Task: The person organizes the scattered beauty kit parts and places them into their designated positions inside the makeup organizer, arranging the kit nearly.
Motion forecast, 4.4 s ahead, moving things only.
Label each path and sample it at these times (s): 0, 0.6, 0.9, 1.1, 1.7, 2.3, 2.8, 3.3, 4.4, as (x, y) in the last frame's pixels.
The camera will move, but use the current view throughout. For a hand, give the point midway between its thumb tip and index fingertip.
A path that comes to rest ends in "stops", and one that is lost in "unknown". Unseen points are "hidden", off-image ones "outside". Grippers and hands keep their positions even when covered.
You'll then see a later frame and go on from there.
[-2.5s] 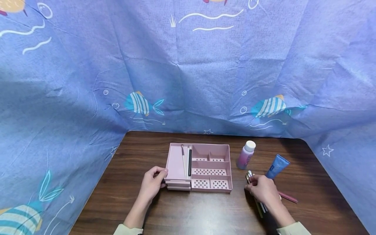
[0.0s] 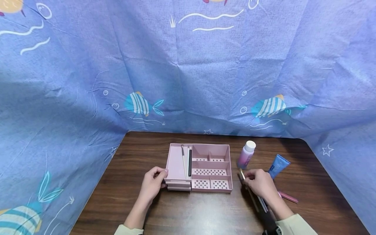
gold-handled makeup brush: (249, 191) (243, 183) (236, 176) (229, 171) (209, 159) (193, 154) (184, 158) (182, 163) (184, 166)
right hand: (247, 181) (241, 173) (234, 165) (228, 161) (211, 152) (194, 145) (185, 150) (182, 151) (181, 157)

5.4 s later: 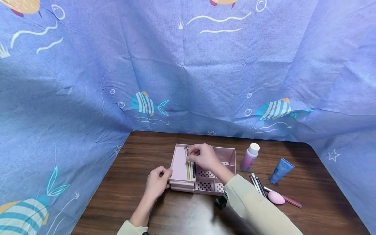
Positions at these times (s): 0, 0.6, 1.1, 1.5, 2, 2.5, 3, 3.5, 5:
left hand: (170, 175) (170, 175) (172, 167) stops
right hand: (187, 157) (188, 157) (197, 162) (214, 165) (233, 172) (253, 182) (257, 189) (256, 190) (256, 186)

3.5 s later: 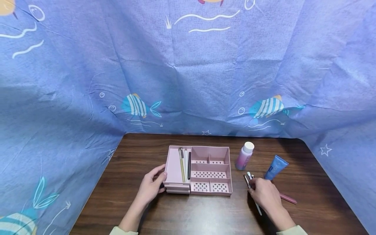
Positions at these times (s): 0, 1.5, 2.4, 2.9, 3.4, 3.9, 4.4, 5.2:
white makeup brush with small dark tip: (253, 195) (253, 191) (236, 177) (224, 169) (210, 164) (195, 159) (180, 161) (173, 166)
right hand: (251, 189) (251, 185) (236, 170) (224, 162) (211, 157) (195, 152) (180, 154) (173, 160)

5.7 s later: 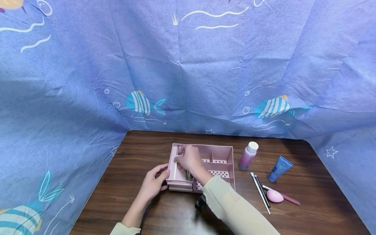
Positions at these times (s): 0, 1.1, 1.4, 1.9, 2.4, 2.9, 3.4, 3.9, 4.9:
right hand: (176, 159) (181, 164) (186, 167) (202, 170) (219, 175) (236, 178) (249, 177) (253, 181) (251, 186)

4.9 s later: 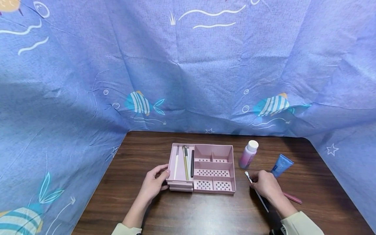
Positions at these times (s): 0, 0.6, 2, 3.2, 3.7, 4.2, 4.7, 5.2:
pale blue makeup brush with white bristles: (257, 193) (257, 192) (228, 173) (194, 156) (184, 159) (182, 162) stops
right hand: (252, 185) (253, 184) (228, 163) (193, 147) (185, 151) (182, 154) stops

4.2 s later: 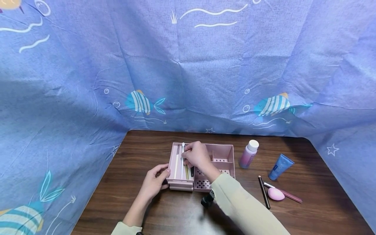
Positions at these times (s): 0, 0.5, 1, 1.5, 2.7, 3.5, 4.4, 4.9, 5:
right hand: (182, 154) (183, 155) (181, 155) (183, 158) (228, 168) (254, 178) (255, 185) stops

